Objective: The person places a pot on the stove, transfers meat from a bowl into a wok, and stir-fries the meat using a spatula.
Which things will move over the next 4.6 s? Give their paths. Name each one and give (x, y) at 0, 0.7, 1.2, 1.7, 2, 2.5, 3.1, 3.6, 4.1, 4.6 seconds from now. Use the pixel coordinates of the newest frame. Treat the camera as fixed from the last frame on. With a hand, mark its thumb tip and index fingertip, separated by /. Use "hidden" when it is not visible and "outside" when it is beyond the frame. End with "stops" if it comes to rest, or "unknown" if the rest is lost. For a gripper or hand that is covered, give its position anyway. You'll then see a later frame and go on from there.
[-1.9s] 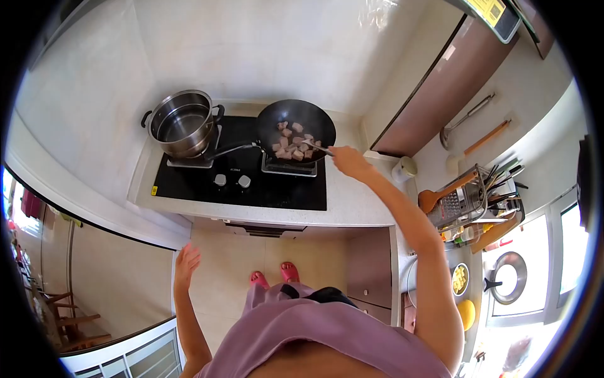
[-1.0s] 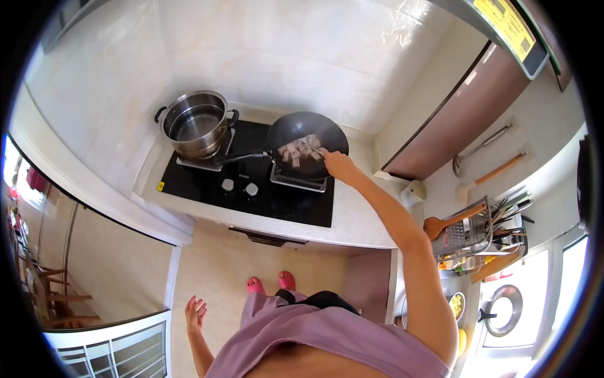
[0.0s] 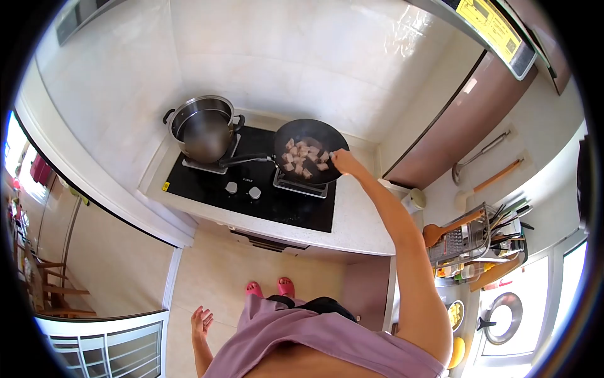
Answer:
metal spatula: (326, 154) (322, 164) (328, 155) (326, 152) (319, 151) (327, 181) (324, 155) (333, 174) (324, 155) (322, 176)
left hand: (199, 309)/(200, 306) (203, 310)/(204, 307) (209, 321)/(209, 317) (209, 314)/(210, 311) (210, 320)/(211, 317) (212, 316)/(214, 314) (214, 326)/(214, 323) (216, 315)/(217, 313) (218, 328)/(218, 324) (218, 319)/(219, 316)
right hand: (331, 157)/(335, 161) (330, 179)/(332, 170) (342, 166)/(339, 156) (343, 169)/(341, 157) (328, 160)/(327, 153) (350, 196)/(345, 185) (334, 170)/(335, 161) (352, 193)/(347, 180) (337, 167)/(335, 157) (341, 194)/(338, 181)

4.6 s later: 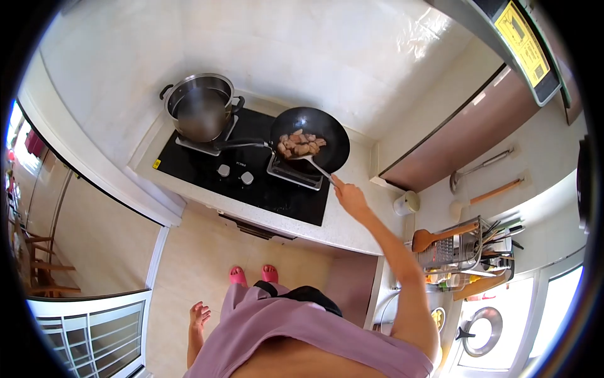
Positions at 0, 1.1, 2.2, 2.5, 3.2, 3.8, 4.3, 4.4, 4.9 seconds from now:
metal spatula: (319, 168) (322, 158) (334, 173) (340, 142) (332, 149) (344, 165) (312, 156) (314, 150) (320, 138)
left hand: (201, 304)/(202, 302) (201, 304)/(200, 300) (203, 308)/(203, 305) (200, 312)/(200, 309) (205, 307)/(204, 304) (207, 319)/(207, 317) (198, 308)/(198, 304) (198, 311)/(197, 307) (204, 314)/(203, 311)
right hand: (337, 189)/(334, 176) (339, 178)/(338, 166) (353, 189)/(349, 178) (350, 160)/(351, 150) (346, 165)/(344, 156) (366, 182)/(362, 173) (323, 177)/(324, 166) (324, 172)/(326, 161) (331, 160)/(333, 149)

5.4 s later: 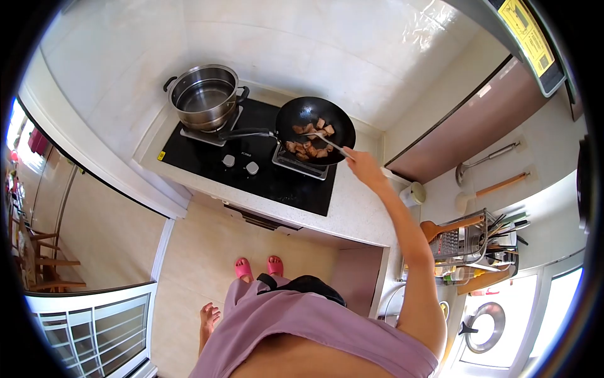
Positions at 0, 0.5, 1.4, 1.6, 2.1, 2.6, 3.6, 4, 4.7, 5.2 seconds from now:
metal spatula: (329, 143) (342, 134) (330, 152) (335, 135) (344, 144) (323, 150) (337, 137) (332, 155) (325, 155) (315, 150)
right hand: (349, 159)/(347, 149) (354, 157)/(355, 146) (344, 175)/(344, 162) (345, 158)/(346, 146) (361, 163)/(359, 151) (337, 173)/(337, 160) (356, 152)/(356, 147) (351, 167)/(355, 170) (346, 170)/(343, 160) (330, 175)/(331, 164)

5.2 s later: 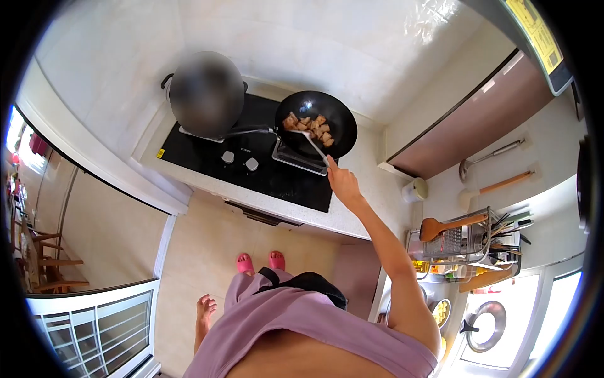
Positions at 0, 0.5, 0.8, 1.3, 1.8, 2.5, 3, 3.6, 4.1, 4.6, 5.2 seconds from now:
metal spatula: (315, 146) (324, 130) (321, 137) (325, 141) (330, 147) (326, 140) (317, 128) (317, 132) (318, 138) (315, 137) (321, 146)
left hand: (210, 298)/(209, 295) (216, 308)/(214, 303) stops
right hand: (330, 172)/(332, 160) (339, 147)/(340, 137) (338, 152)/(337, 143) (345, 156)/(343, 147) (345, 163)/(343, 156) (347, 157)/(344, 145) (333, 140)/(331, 131) (339, 145)/(337, 137) (340, 154)/(338, 144) (332, 152)/(333, 144) (343, 166)/(341, 151)

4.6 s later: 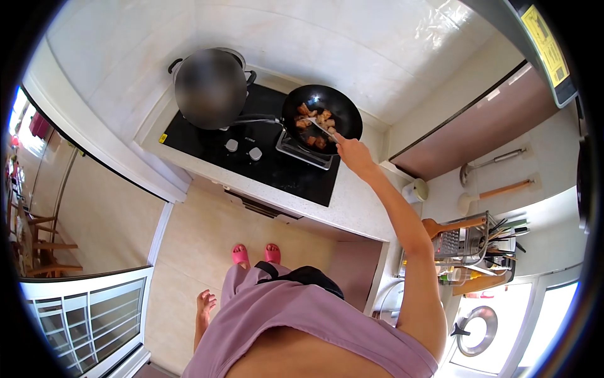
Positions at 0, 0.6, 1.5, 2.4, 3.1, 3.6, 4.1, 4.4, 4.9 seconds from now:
metal spatula: (323, 129) (328, 139) (324, 122) (329, 126) (323, 124) (340, 144) (332, 140) (324, 130) (335, 120)
right hand: (339, 146)/(340, 138) (349, 160)/(347, 146) (340, 139)/(340, 131) (342, 136)/(339, 133) (340, 136)/(338, 126) (360, 164)/(359, 150) (344, 166)/(346, 152) (338, 154)/(339, 140) (348, 134)/(348, 125)

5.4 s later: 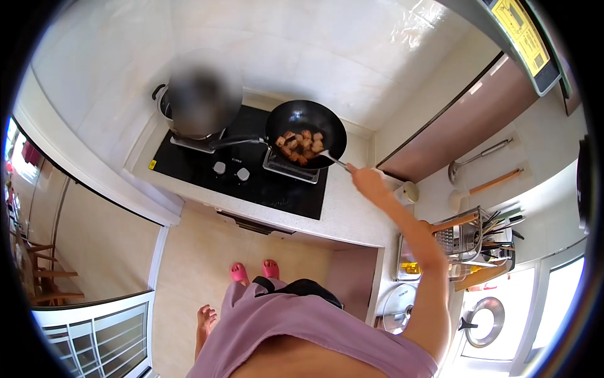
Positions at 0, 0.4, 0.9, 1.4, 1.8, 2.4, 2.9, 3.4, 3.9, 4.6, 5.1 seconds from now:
metal spatula: (335, 161) (327, 133) (333, 143) (338, 153) (329, 152) (332, 139) (340, 145) (336, 144) (323, 149) (318, 143) (333, 148)
right hand: (355, 177)/(350, 166) (337, 151)/(339, 140) (349, 157)/(344, 158) (360, 170)/(356, 157) (356, 171)/(346, 156) (354, 162)/(350, 146) (368, 163)/(357, 149) (359, 162)/(351, 148) (350, 167)/(339, 152) (347, 160)/(333, 146) (361, 168)/(349, 153)

